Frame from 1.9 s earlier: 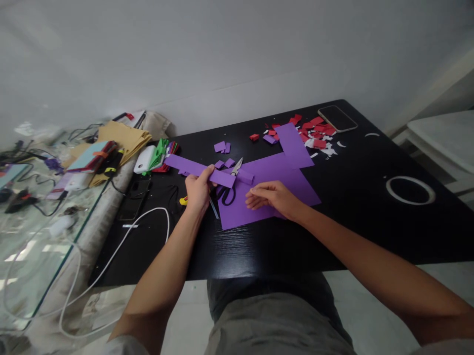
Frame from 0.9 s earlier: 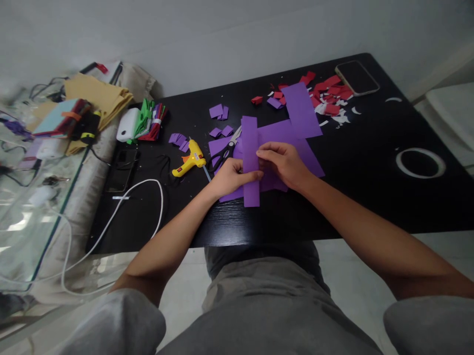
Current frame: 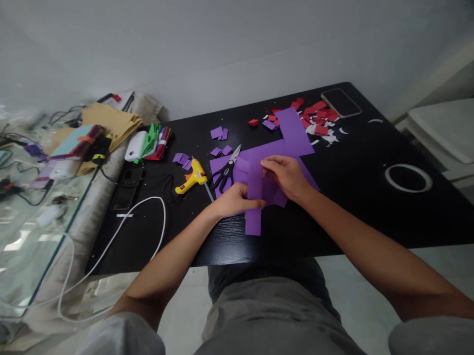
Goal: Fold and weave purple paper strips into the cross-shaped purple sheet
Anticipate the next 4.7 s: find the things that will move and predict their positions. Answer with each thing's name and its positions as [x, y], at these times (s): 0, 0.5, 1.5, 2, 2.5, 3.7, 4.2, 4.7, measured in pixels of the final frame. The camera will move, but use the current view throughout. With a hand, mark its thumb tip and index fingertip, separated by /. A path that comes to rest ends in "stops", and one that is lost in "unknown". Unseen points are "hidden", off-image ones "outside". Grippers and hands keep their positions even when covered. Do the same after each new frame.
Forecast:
long purple paper strip: [255, 191] [255, 193] [251, 197] [255, 200] [218, 173] [256, 193] [257, 195] [255, 198]
left hand: [266, 204]/[257, 207] [265, 198]/[256, 203] [248, 172]/[245, 179] [240, 167]/[236, 177] [196, 150]/[194, 154] [241, 165]/[242, 171] [245, 168]/[243, 173] [247, 168]/[244, 174]
right hand: [260, 162]/[261, 166] [262, 159]/[264, 163] [249, 176]/[249, 181] [248, 180]/[249, 185] [250, 183]/[251, 186] [252, 172]/[253, 175] [250, 174]/[254, 171] [244, 185]/[251, 176]

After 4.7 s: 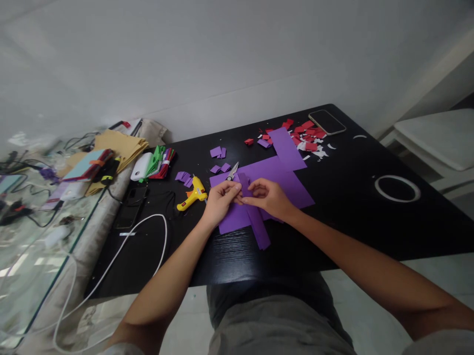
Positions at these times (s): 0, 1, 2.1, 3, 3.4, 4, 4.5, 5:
long purple paper strip: [253, 213] [254, 212] [249, 213] [249, 215] [250, 211] [243, 218] [231, 217] [230, 217]
left hand: [244, 185]/[242, 190] [241, 183]/[240, 188] [241, 182]/[237, 189] [245, 186]/[241, 200] [242, 183]/[243, 199] [242, 183]/[241, 199] [245, 185]/[243, 193] [248, 189]/[245, 197]
right hand: [242, 201]/[249, 192] [244, 197]/[246, 189] [246, 195]/[247, 189] [247, 192]/[252, 196] [249, 190]/[253, 196] [246, 194]/[251, 198] [241, 197]/[248, 200] [248, 188]/[250, 188]

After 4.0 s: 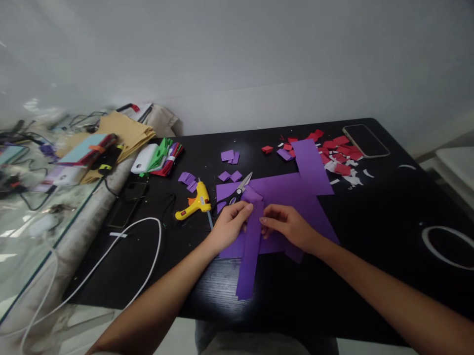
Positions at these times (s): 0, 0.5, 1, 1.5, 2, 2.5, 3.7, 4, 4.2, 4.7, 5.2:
long purple paper strip: [250, 248] [236, 243] [235, 243] [233, 242] [235, 241] [236, 235] [234, 244] [233, 240] [232, 241] [231, 249] [228, 250]
left hand: [255, 205]/[250, 221] [259, 211]/[253, 215] [262, 215]/[255, 221] [262, 213]/[257, 225] [265, 222]/[260, 229] [263, 226]/[256, 232] [262, 222]/[259, 225] [266, 223]/[257, 224] [265, 225]/[257, 224] [264, 219]/[257, 222] [261, 217]/[255, 220]
right hand: [258, 220]/[262, 222] [251, 221]/[258, 225] [263, 214]/[263, 210] [259, 216]/[266, 211] [264, 210]/[266, 213] [269, 204]/[271, 204] [262, 211]/[264, 210] [263, 212]/[265, 207] [263, 211]/[263, 208] [261, 215]/[262, 211] [260, 218]/[259, 211]

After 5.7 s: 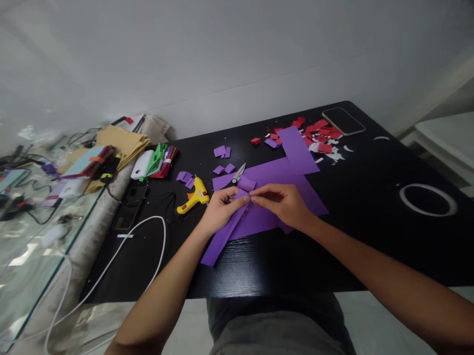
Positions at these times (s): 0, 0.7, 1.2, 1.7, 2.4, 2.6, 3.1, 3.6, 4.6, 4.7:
right hand: [251, 200]/[249, 195] [251, 202]/[251, 196] [251, 203]/[250, 197] [251, 201]/[250, 198] [251, 202]/[249, 200] [251, 202]/[249, 200] [251, 201]/[250, 200] [253, 199]/[253, 201] [256, 197]/[257, 201] [256, 197]/[258, 201]

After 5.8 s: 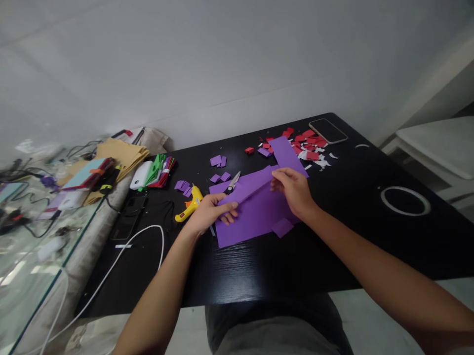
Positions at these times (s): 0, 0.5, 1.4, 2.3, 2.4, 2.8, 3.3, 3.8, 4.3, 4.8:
long purple paper strip: [247, 188] [233, 192] [262, 220] [264, 228] [268, 237] [266, 243] [269, 241] stops
left hand: [240, 203]/[233, 208] [211, 181]/[208, 191] [242, 197]/[238, 207] [245, 201]/[241, 210] [249, 204]/[244, 213] [252, 206]/[247, 213] stops
right hand: [271, 172]/[273, 177] [259, 197]/[255, 201] [240, 211]/[244, 220] [245, 203]/[246, 209] [246, 201]/[249, 206] [247, 201]/[249, 205] [247, 200]/[249, 204] [247, 200]/[249, 204] [247, 200]/[249, 203] [247, 202]/[250, 208]

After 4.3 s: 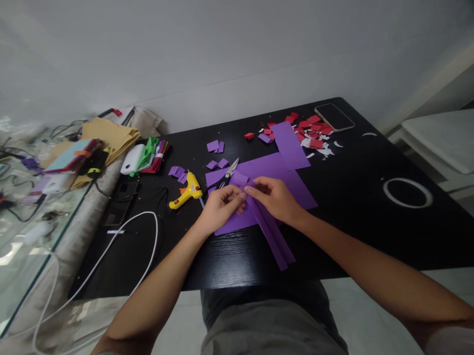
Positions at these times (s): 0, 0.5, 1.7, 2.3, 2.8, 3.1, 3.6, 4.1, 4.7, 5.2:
long purple paper strip: [268, 227] [268, 228] [271, 218] stops
left hand: [250, 194]/[245, 201] [250, 195]/[245, 202] [240, 187]/[237, 196] [238, 188]/[239, 184] [240, 193]/[240, 185] [240, 193]/[240, 186] [241, 193]/[240, 186] [241, 189]/[237, 195] stops

